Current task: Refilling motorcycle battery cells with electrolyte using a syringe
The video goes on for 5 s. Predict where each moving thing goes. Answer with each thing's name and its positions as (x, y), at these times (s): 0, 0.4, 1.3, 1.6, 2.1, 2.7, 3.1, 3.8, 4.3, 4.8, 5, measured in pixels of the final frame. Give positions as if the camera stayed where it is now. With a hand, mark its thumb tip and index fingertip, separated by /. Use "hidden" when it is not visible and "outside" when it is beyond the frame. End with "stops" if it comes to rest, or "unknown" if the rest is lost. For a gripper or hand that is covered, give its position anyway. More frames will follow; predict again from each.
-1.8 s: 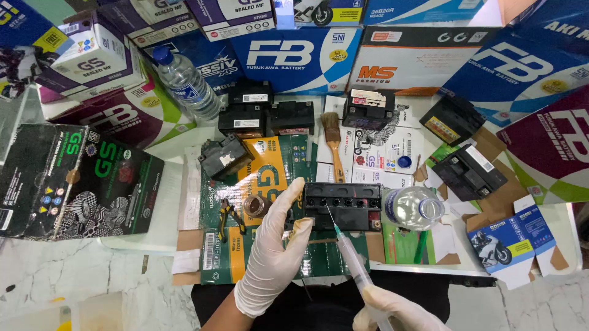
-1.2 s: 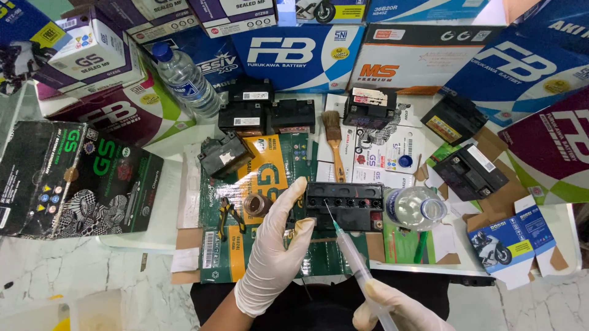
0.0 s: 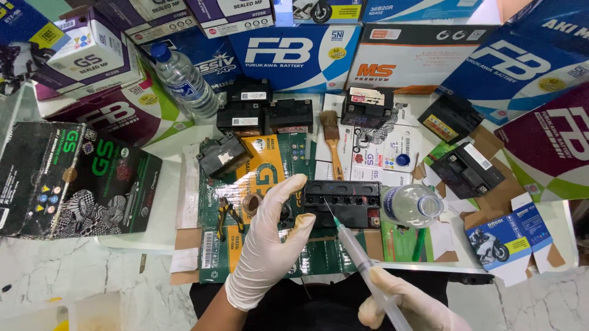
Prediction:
clear plastic syringe with needle: (369, 274) (366, 269) (303, 277) (282, 272) (272, 250) (270, 240) (276, 241) (297, 246) (314, 268) (330, 160) (329, 161)
left hand: (309, 222)/(302, 180) (310, 223)/(302, 181) (229, 235)/(218, 210) (228, 243)/(208, 213) (257, 233)/(227, 199) (252, 227)/(232, 194) (253, 225)/(232, 192) (253, 226)/(229, 194) (284, 271)/(285, 233) (322, 194)/(324, 157) (320, 191)/(323, 156)
right hand: (386, 314)/(371, 274) (385, 315)/(367, 264) (320, 307)/(310, 299) (310, 324)/(275, 259) (281, 275)/(266, 236) (271, 253)/(264, 239) (282, 254)/(275, 239) (316, 267)/(311, 242) (336, 283)/(312, 238) (339, 152)/(324, 127) (336, 150)/(324, 125)

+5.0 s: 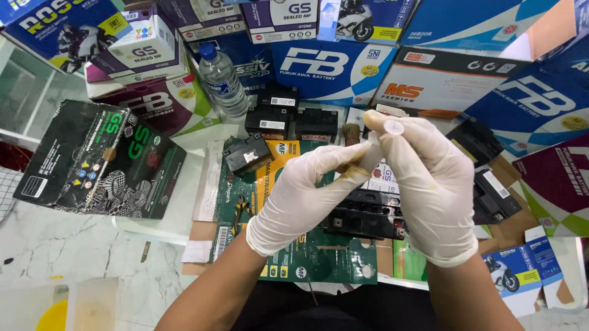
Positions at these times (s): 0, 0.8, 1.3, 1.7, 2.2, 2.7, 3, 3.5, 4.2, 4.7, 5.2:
clear plastic syringe with needle: (375, 153) (358, 156) (358, 157) (358, 157) (358, 159) (358, 158) (359, 157) (360, 157) (363, 157) stops
left hand: (363, 180)/(369, 148) (358, 187)/(361, 155) (358, 186)/(364, 166) (358, 186)/(362, 166) (359, 187)/(365, 172) (358, 187)/(365, 169) stops
right hand: (386, 142)/(377, 119) (363, 151)/(357, 130) (363, 147)/(354, 125) (363, 145)/(353, 124) (363, 143)/(354, 121) (364, 144)/(356, 118) (366, 145)/(357, 117) (367, 142)/(360, 116) (371, 136)/(363, 111) (373, 135)/(366, 106) (377, 133)/(370, 103)

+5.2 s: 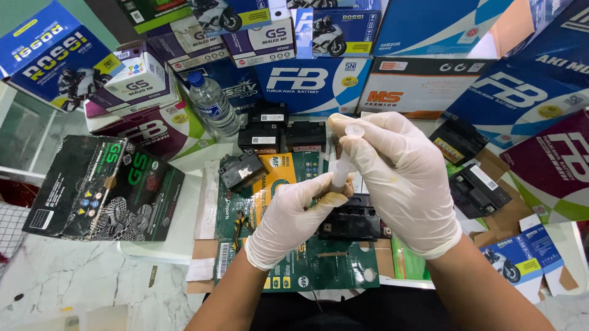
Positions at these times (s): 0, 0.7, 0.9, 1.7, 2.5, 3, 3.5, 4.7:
left hand: (341, 201)/(348, 178) (319, 162)/(345, 150) (332, 165)/(350, 156) (332, 177)/(348, 166) (332, 179)/(351, 169) (335, 178)/(359, 167) (337, 178)/(358, 169) (288, 242)/(304, 250)
right hand: (345, 147)/(336, 121) (343, 151)/(335, 130) (343, 157)/(333, 132) (335, 160)/(321, 133) (338, 158)/(328, 130) (344, 156)/(334, 125) (346, 152)/(335, 121) (363, 299)/(366, 233)

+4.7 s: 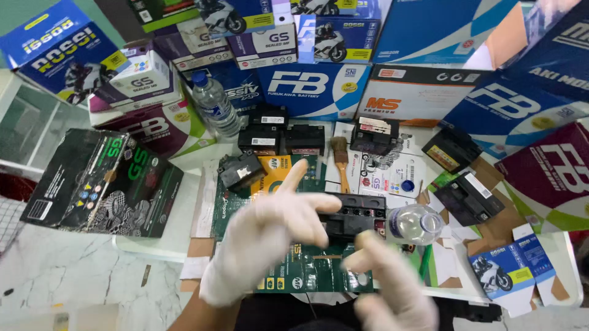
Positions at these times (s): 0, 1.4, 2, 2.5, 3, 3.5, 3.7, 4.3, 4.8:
clear plastic syringe with needle: hidden (270, 280) (269, 276) (270, 274) (269, 271) (270, 270) (270, 269) (270, 267) (268, 263)
left hand: (292, 242)/(308, 250) (276, 324)/(257, 259) (277, 313)/(261, 256) (273, 302)/(263, 257) (276, 300)/(264, 258) (273, 296)/(266, 258) (275, 296)/(267, 259) (275, 292)/(267, 259) (277, 288)/(270, 262)
right hand: (363, 303)/(366, 238) (273, 324)/(268, 263) (267, 312)/(266, 259) (268, 307)/(270, 259) (271, 302)/(270, 260) (273, 301)/(274, 260) (275, 300)/(273, 260) (274, 294)/(273, 261) (274, 288)/(272, 264)

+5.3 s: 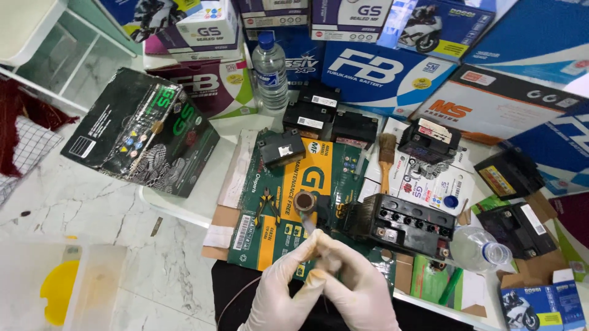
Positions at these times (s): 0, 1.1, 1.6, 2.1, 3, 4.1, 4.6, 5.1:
clear plastic syringe with needle: (316, 241) (460, 180) (454, 181) (449, 178) (422, 192) stops
left hand: (324, 279)/(317, 237) (446, 204)/(461, 172) (439, 203)/(453, 170) (437, 201)/(450, 168) (414, 214)/(420, 188) (406, 220)/(421, 187) stops
right hand: (322, 276)/(323, 243) (471, 180)/(475, 153) (462, 178)/(460, 152) (457, 176)/(452, 150) (429, 195)/(422, 171) (431, 196)/(425, 165) (433, 193)/(428, 162) (435, 191)/(431, 160)

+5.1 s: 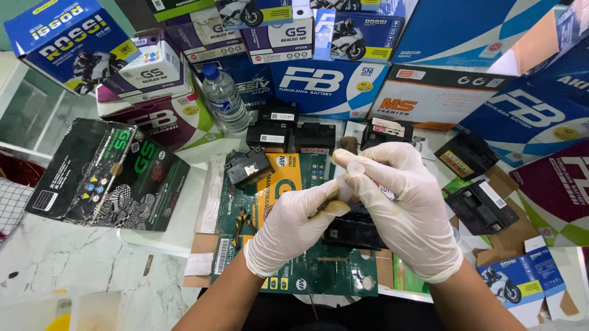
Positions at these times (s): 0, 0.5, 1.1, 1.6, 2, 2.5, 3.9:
left hand: (341, 212)/(347, 185) (343, 212)/(348, 185) (344, 212)/(349, 186) (344, 211)/(350, 184) (343, 212)/(347, 186) (342, 206)/(355, 177) (348, 188)/(358, 174)
right hand: (351, 184)/(340, 158) (350, 184)/(341, 155) (351, 180)/(343, 153) (353, 178)/(344, 151) (355, 175)/(346, 149) (359, 170)/(347, 148) (355, 176)/(344, 154)

